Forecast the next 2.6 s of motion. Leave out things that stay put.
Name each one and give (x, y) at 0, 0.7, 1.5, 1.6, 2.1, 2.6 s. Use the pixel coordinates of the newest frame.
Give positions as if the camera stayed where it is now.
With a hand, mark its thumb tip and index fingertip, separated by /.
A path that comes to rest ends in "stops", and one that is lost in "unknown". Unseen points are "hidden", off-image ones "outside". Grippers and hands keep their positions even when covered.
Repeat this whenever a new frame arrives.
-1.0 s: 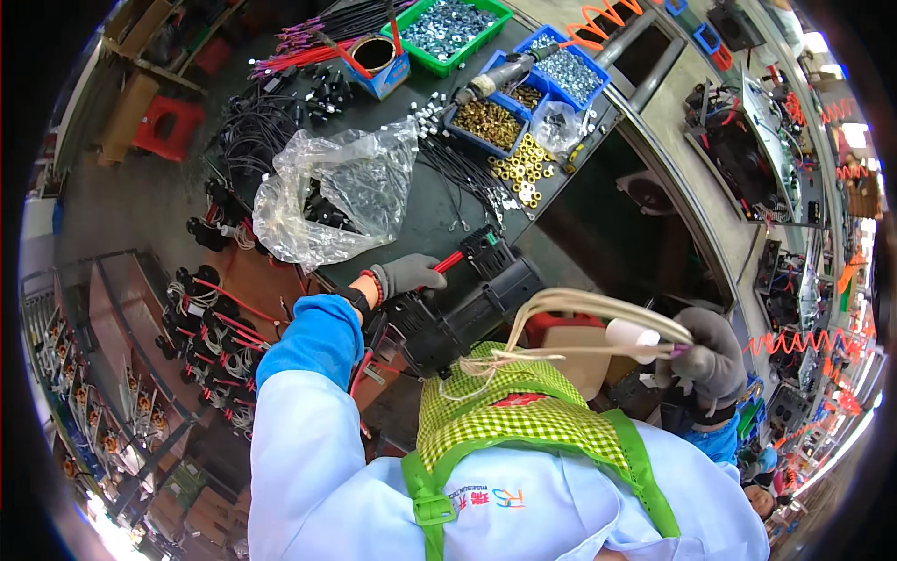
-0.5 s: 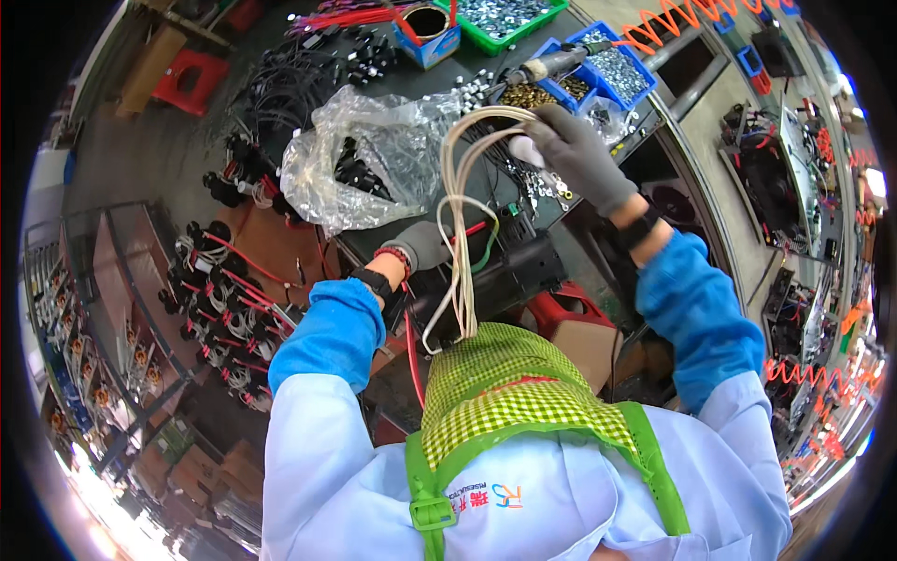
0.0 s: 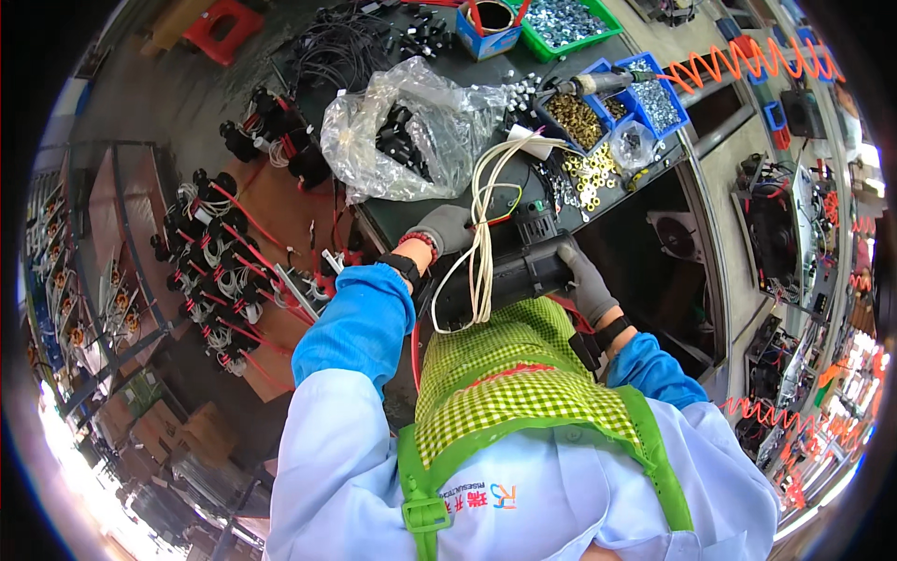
black pump motor with red tubes: (505, 278) (505, 258) (513, 256) stops
pneumatic screwdriver: (600, 83) (600, 83) (591, 86) (589, 86) (664, 167) (569, 332)
left hand: (479, 234)/(474, 226) (434, 214)/(424, 207) (391, 142)/(376, 134) (393, 139)/(376, 130) (401, 138)/(393, 124) (338, 252)/(355, 242)
right hand: (563, 252)/(552, 246) (562, 235)/(561, 231) (619, 93)/(598, 68) (623, 97)/(606, 75) (675, 218)/(668, 185) (582, 388)/(575, 337)

